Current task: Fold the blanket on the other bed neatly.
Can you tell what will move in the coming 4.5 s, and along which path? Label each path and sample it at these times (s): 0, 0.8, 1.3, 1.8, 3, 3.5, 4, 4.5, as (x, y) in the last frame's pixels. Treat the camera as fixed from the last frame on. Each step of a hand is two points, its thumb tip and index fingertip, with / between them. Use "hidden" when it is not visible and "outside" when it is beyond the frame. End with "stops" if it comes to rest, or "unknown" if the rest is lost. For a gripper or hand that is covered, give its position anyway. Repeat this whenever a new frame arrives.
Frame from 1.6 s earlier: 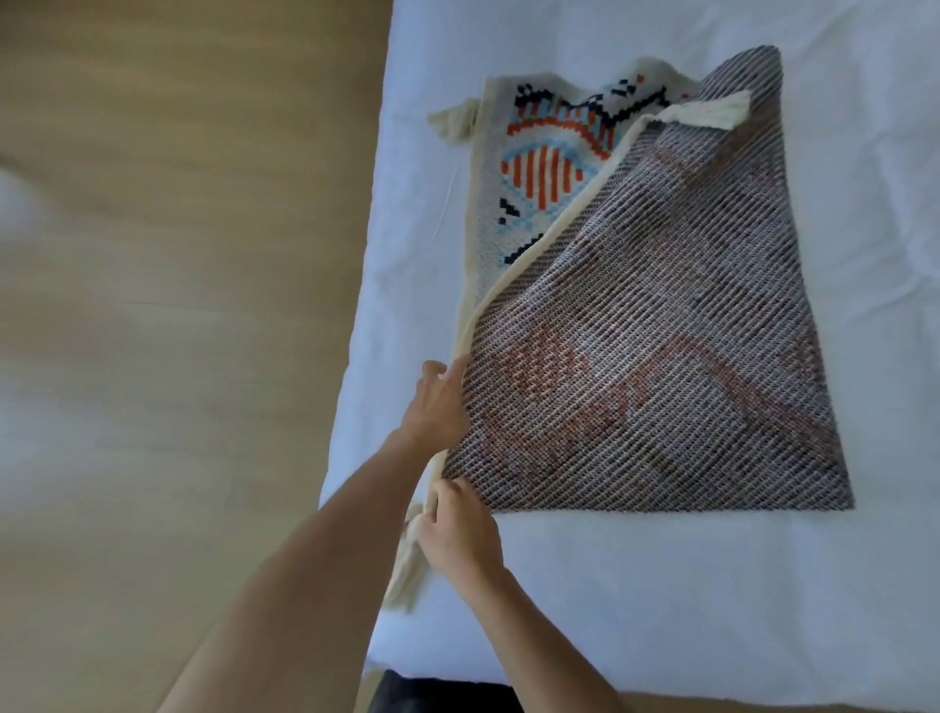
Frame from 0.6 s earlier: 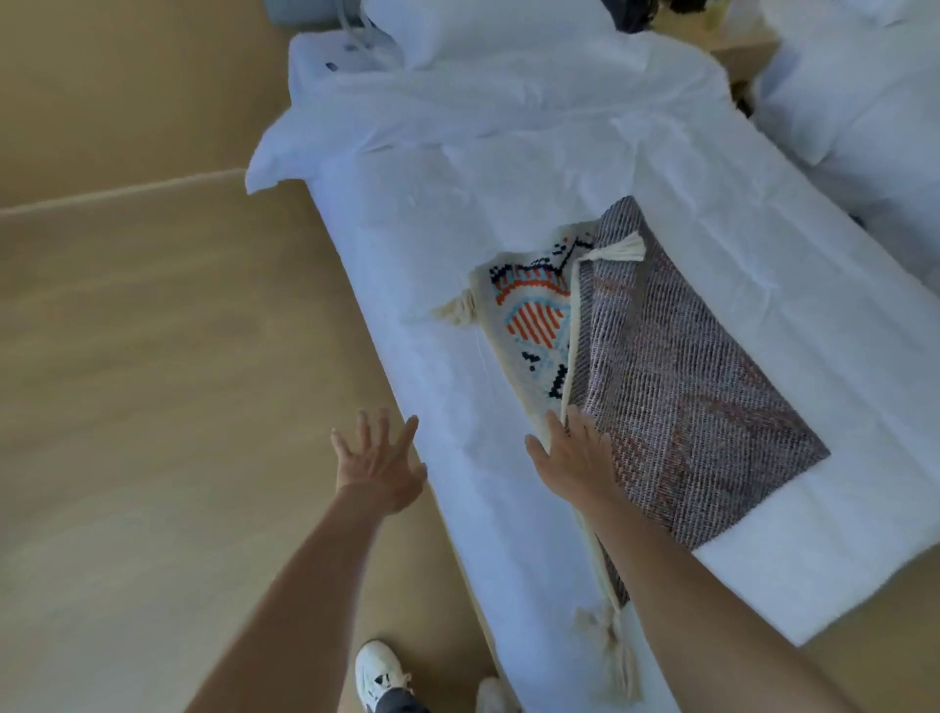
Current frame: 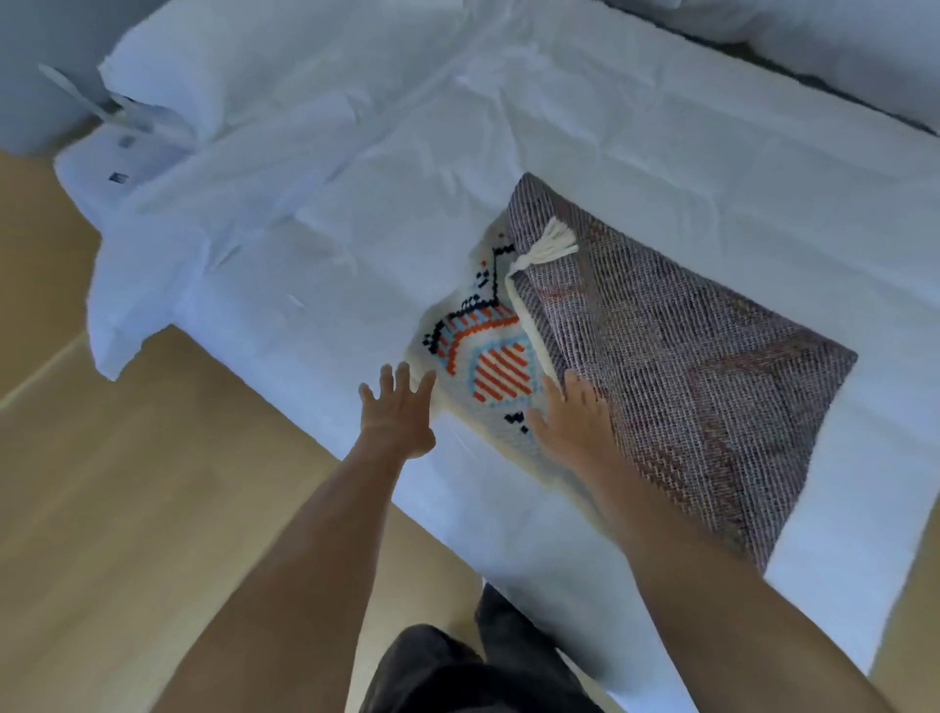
patterned knit blanket with tassels: (639, 375) (618, 369) (599, 365) (606, 370) (598, 363) (586, 357) (584, 365) (574, 364)
left hand: (420, 424)/(427, 362) (446, 362)/(456, 343) (354, 369)/(383, 354) (441, 341)/(459, 324) (393, 384)/(415, 369) (390, 403)/(410, 373) (389, 391)/(416, 374) (539, 446)/(565, 426)
right hand: (530, 405)/(548, 371) (448, 420)/(455, 396) (432, 438)/(435, 414) (504, 418)/(508, 404) (496, 460)/(500, 433) (476, 472)/(479, 443) (478, 457)/(482, 434) (631, 542)/(650, 530)

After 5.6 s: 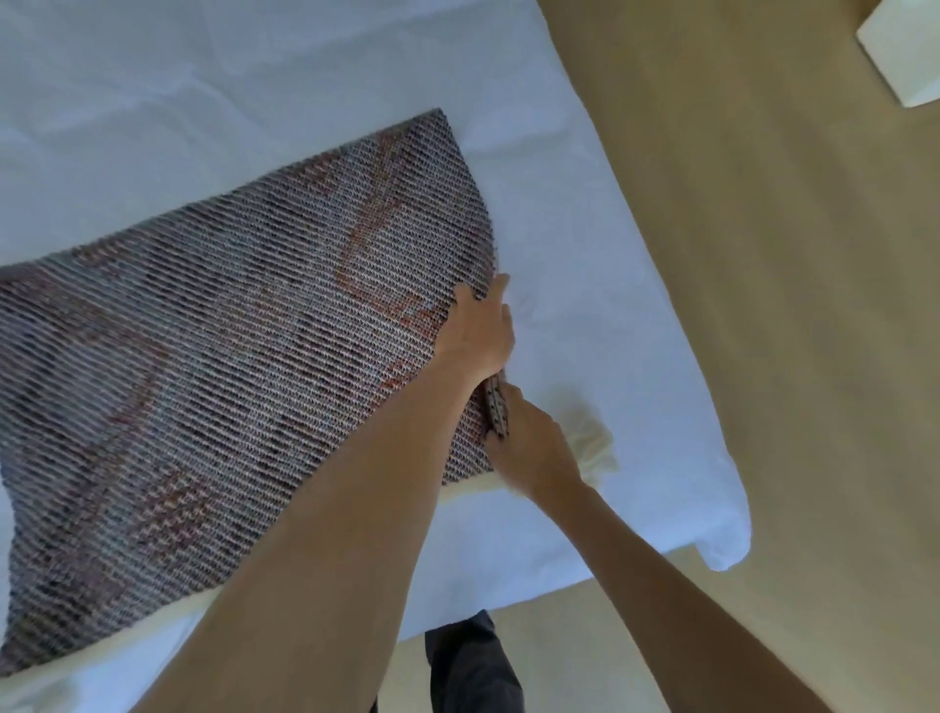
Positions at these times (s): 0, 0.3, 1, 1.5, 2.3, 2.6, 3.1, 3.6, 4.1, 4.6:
patterned knit blanket with tassels: (250, 375) (209, 377) (150, 412) (111, 427) (154, 416) (167, 409) (188, 402) (153, 411) (122, 415) (90, 433)
left hand: (503, 300)/(504, 271) (399, 305)/(402, 241) (58, 424)/(5, 354) (8, 472)/outside outside outside (71, 290)/(47, 262) (104, 410)/(90, 370) (68, 629)/(46, 557) outside
right hand: (497, 428)/(494, 382) (381, 464)/(376, 400) (23, 611)/(22, 544) outside (117, 333)/(129, 305) (117, 263)/(113, 230) (151, 275)/(164, 240) (122, 416)/(129, 373) (123, 531)/(140, 483) (121, 575)/(148, 526)

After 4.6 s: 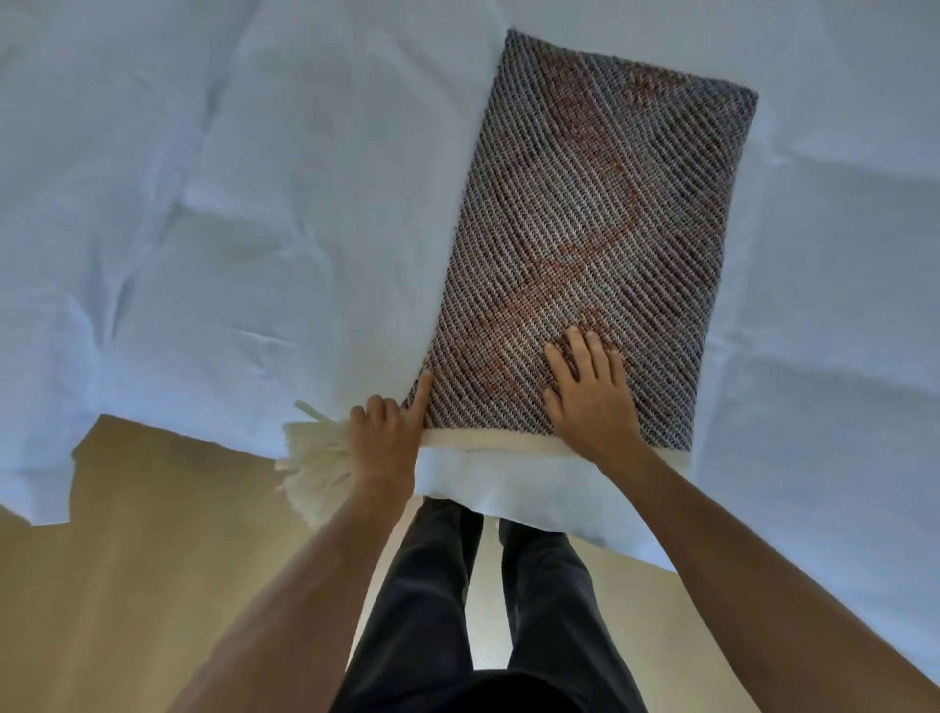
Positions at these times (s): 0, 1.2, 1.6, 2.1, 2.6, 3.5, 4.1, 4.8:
patterned knit blanket with tassels: (590, 257) (590, 246) (585, 249) (592, 247) (592, 307) (579, 358) (564, 352) (568, 361)
left hand: (394, 446)/(425, 364) (561, 119)/(582, 56) (530, 95)/(544, 57) (533, 76)/(541, 50) (492, 263)/(518, 221) (509, 408)/(488, 385) (569, 372)/(565, 318) (530, 413)/(531, 356)
right hand: (551, 388)/(559, 357) (672, 140)/(681, 122) (686, 122)/(689, 86) (722, 110)/(726, 81) (729, 289)/(720, 239) (644, 433)/(652, 421) (574, 359)/(601, 317) (591, 407)/(609, 362)

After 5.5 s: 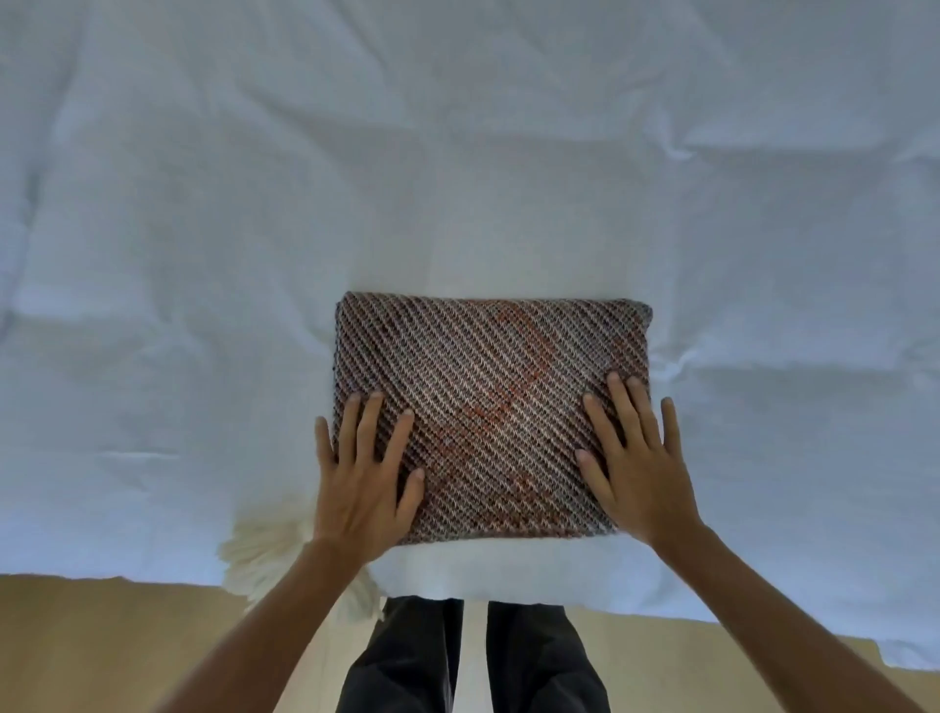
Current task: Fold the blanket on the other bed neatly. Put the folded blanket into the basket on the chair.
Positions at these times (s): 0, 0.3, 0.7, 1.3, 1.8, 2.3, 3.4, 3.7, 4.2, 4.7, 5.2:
patterned knit blanket with tassels: (493, 418) (493, 418) (499, 416) (501, 427) (653, 395) (782, 631) outside outside hidden hidden hidden
left hand: (419, 464)/(401, 414) (497, 338)/(479, 288) (398, 372)/(346, 326) (381, 444)/(369, 405) (399, 259)/(461, 197) (573, 451)/(672, 377) unknown
right hand: (582, 444)/(592, 398) (509, 339)/(525, 294) (602, 376)/(653, 327) (617, 432)/(634, 407) (871, 474)/(882, 377) outside unknown

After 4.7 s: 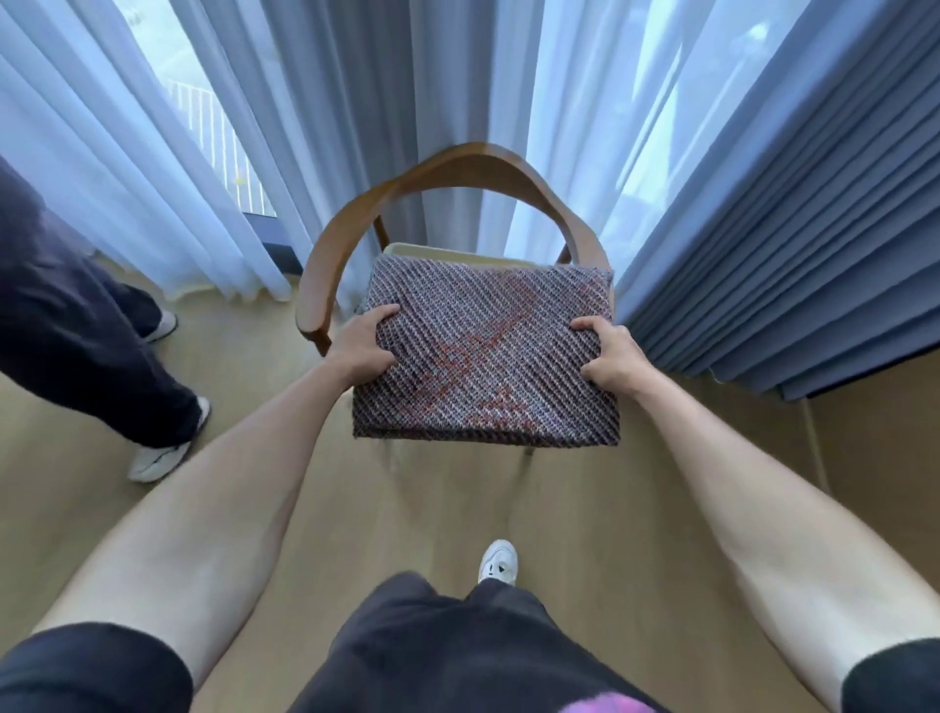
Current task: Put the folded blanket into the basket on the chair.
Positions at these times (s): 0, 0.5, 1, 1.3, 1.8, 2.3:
patterned knit blanket with tassels: (488, 351) (511, 214) (463, 276) (459, 293) (458, 295) (457, 309)
left hand: (385, 356)/(398, 304) (425, 209)/(442, 176) (394, 280)/(407, 253) (390, 297)/(400, 271) (413, 298)/(416, 276) (433, 332)/(435, 306)
right hand: (591, 371)/(570, 325) (592, 236)/(583, 201) (529, 291)/(517, 266) (523, 305)/(511, 283) (505, 322)/(501, 292) (471, 346)/(489, 306)

